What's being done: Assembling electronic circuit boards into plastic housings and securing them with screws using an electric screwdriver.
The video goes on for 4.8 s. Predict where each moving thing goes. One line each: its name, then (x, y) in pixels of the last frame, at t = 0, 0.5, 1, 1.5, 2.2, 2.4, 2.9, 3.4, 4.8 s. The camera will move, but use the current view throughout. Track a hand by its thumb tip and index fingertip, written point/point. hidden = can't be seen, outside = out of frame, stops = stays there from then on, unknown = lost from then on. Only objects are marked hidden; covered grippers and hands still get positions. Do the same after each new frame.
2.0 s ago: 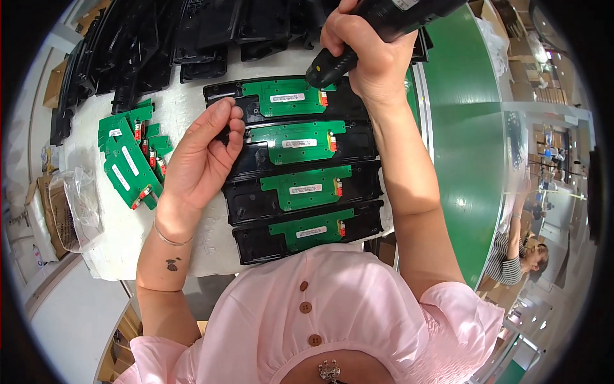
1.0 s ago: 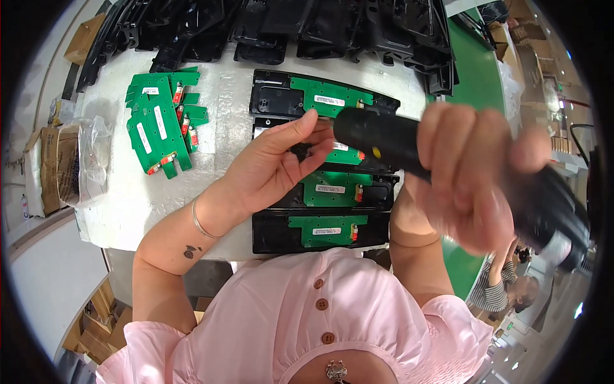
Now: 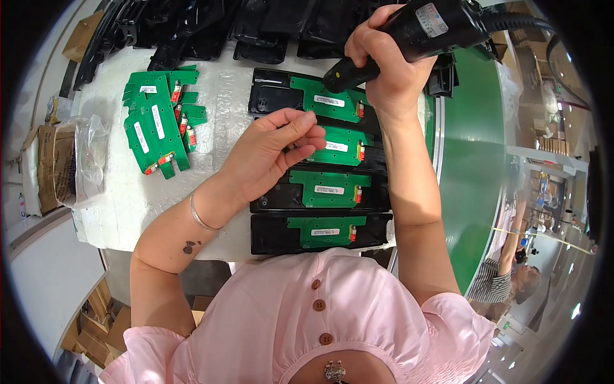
black electric screwdriver: (403, 40) (467, 171) (416, 76) (400, 59) (475, 183) (471, 188) (457, 103) (448, 94) (461, 162)
handful of small black screws: (289, 148) (292, 149) (315, 169) (308, 172) (301, 162) (302, 165) (319, 178) (307, 178) (319, 179)
left hand: (306, 115)/(316, 120) (292, 108)/(305, 122) (325, 142)/(340, 152) (326, 150)/(337, 149) (312, 128)/(324, 131) (309, 126)/(323, 134) (324, 148)/(346, 159) (324, 154)/(335, 157) (326, 150)/(347, 158)
right hand: (368, 29)/(377, 16) (494, 224)/(549, 172) (392, 63)/(398, 34) (359, 56)/(365, 37) (464, 202)/(541, 172) (486, 225)/(542, 183) (443, 85)/(454, 72) (430, 81)/(437, 64) (458, 156)/(487, 127)

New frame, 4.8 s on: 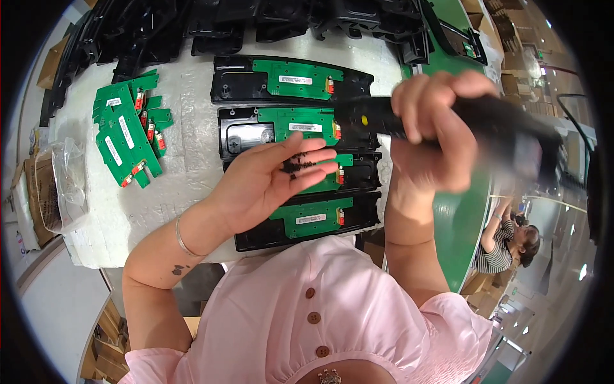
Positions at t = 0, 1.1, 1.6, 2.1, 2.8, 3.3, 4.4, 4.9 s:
black electric screwdriver: (446, 125) (423, 75) (462, 195) (463, 207) (403, 77) (368, 43) (439, 171) (345, 54)
handful of small black screws: (296, 165) (290, 175) (288, 170) (290, 173) (296, 170) (281, 173) (275, 158) (302, 178)
left hand: (297, 134)/(323, 139) (304, 149)/(317, 142) (296, 138)/(313, 139) (296, 137)/(308, 148) (301, 139)/(324, 144) (299, 144)/(309, 144) (272, 115)/(298, 127) (311, 146)/(337, 156)
right hand: (442, 118)/(471, 82) (392, 69)/(401, 50) (497, 241)/(524, 209) (486, 260)/(528, 228) (374, 63)/(387, 31) (308, 47)/(317, 36) (494, 228)/(539, 178) (307, 51)/(314, 10)

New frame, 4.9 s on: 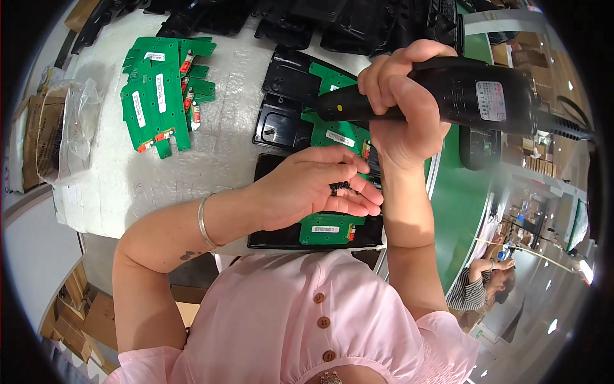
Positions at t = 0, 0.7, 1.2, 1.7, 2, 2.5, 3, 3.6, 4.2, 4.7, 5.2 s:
black electric screwdriver: (427, 96) (409, 80) (506, 213) (486, 224) (482, 162) (450, 120) (397, 113) (483, 293) (482, 283) (491, 245) (486, 229)
handful of small black screws: (339, 187) (333, 172) (329, 162) (323, 199) (342, 212) hidden hidden hidden hidden hidden hidden
left hand: (357, 160)/(374, 174) (359, 163)/(365, 162) (336, 136)/(346, 140) (322, 159)/(348, 176) (361, 183)/(369, 195) (361, 177)/(366, 183) (322, 176)/(328, 170) (307, 149)/(324, 142) (318, 158)/(331, 162) (330, 178)/(338, 171) (322, 153)/(335, 153)
right hand: (397, 80)/(413, 48) (363, 73)/(371, 46) (525, 259)/(560, 225) (462, 207)/(481, 186) (469, 149)/(484, 120) (427, 105)/(441, 80) (362, 108)/(380, 99) (464, 307)/(487, 286) (474, 311)/(499, 265) (490, 246)/(500, 219) (485, 232)/(494, 203)

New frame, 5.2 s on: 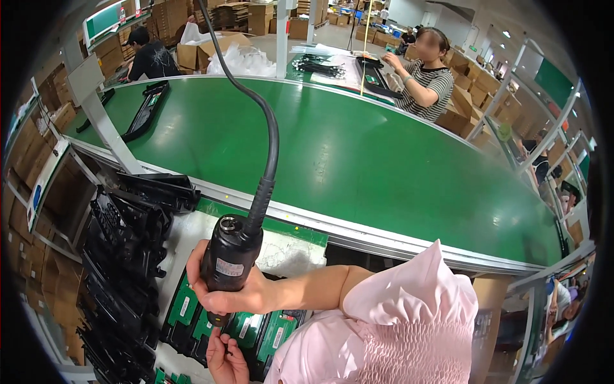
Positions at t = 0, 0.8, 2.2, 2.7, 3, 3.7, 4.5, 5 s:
black electric screwdriver: (228, 264) (230, 252) (172, 282) (159, 287) (169, 294) (191, 303) (180, 241) (179, 247)
left hand: (215, 342)/(219, 330) (209, 343)/(212, 336) (195, 337)/(194, 326) (199, 340)/(196, 329) (201, 345)/(200, 333) (200, 345)/(206, 337) (212, 337)/(213, 327) (194, 341)/(193, 332)
right hand: (207, 306)/(194, 277) (210, 288)/(199, 261) (171, 295)/(154, 286) (170, 310)/(162, 302) (167, 331)/(158, 320) (184, 345)/(171, 328) (171, 248)/(160, 237) (173, 260)/(161, 250)

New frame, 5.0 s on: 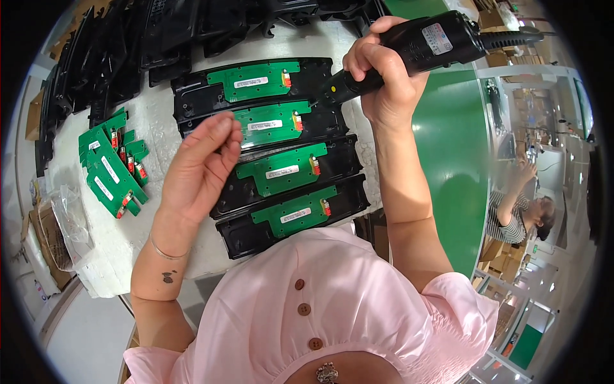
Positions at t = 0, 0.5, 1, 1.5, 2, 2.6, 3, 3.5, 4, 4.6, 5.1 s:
black electric screwdriver: (403, 54) (391, 47) (432, 221) (398, 101) (387, 99) (459, 213) (450, 234) (371, 87) (349, 93) (413, 188) (337, 104)
handful of small black screws: hidden hidden (262, 190) (274, 185) (269, 188) (263, 193) (258, 196) hidden hidden (254, 180) (280, 191)
left hand: (220, 125)/(231, 114) (216, 118)/(227, 108) (265, 159)/(281, 159) (273, 158)/(297, 153) (274, 160)/(286, 156) (257, 159)/(270, 155) (253, 171)/(275, 170) (289, 172)/(304, 172) (288, 173)/(299, 167) (257, 147)/(271, 147) (275, 158)/(310, 166)
right hand: (373, 47)/(373, 25) (355, 49)/(359, 32) (458, 269)/(496, 233) (369, 90)/(382, 58) (344, 96)/(357, 66) (445, 233)/(498, 185) (362, 236)/(415, 192) (332, 81)/(342, 41) (293, 97)/(307, 71) (462, 234)/(493, 198) (323, 96)/(342, 40)

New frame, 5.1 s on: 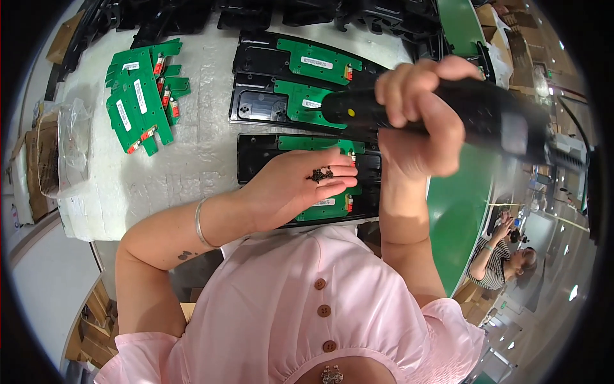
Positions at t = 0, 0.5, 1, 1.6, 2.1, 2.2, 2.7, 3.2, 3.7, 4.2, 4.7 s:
black electric screwdriver: (436, 110) (416, 99) (403, 93) (490, 234) (469, 253) (468, 255) (455, 170) (448, 164) (512, 258) (484, 247) (475, 256)
handful of small black screws: (321, 174) (327, 185) (333, 183) (341, 180) (345, 211) (347, 213) (333, 210) hidden hidden hidden hidden
left hand: (330, 140)/(354, 159) (348, 162)/(353, 172) (348, 162)/(352, 162) (358, 147)/(365, 155) (350, 182)/(358, 188) (347, 184)/(359, 190) (351, 204)/(362, 203) (343, 196)/(354, 196) (347, 181)/(354, 180) (327, 161)/(334, 149) (328, 176)/(339, 150)
right hand: (431, 100)/(455, 67) (370, 86)/(382, 46) (341, 89)/(354, 64) (507, 272)/(535, 248) (480, 287)/(510, 268) (477, 288)/(507, 271) (443, 160)/(453, 129) (419, 152)/(430, 133) (497, 285)/(523, 262) (472, 267)/(494, 242) (469, 266)/(486, 247)

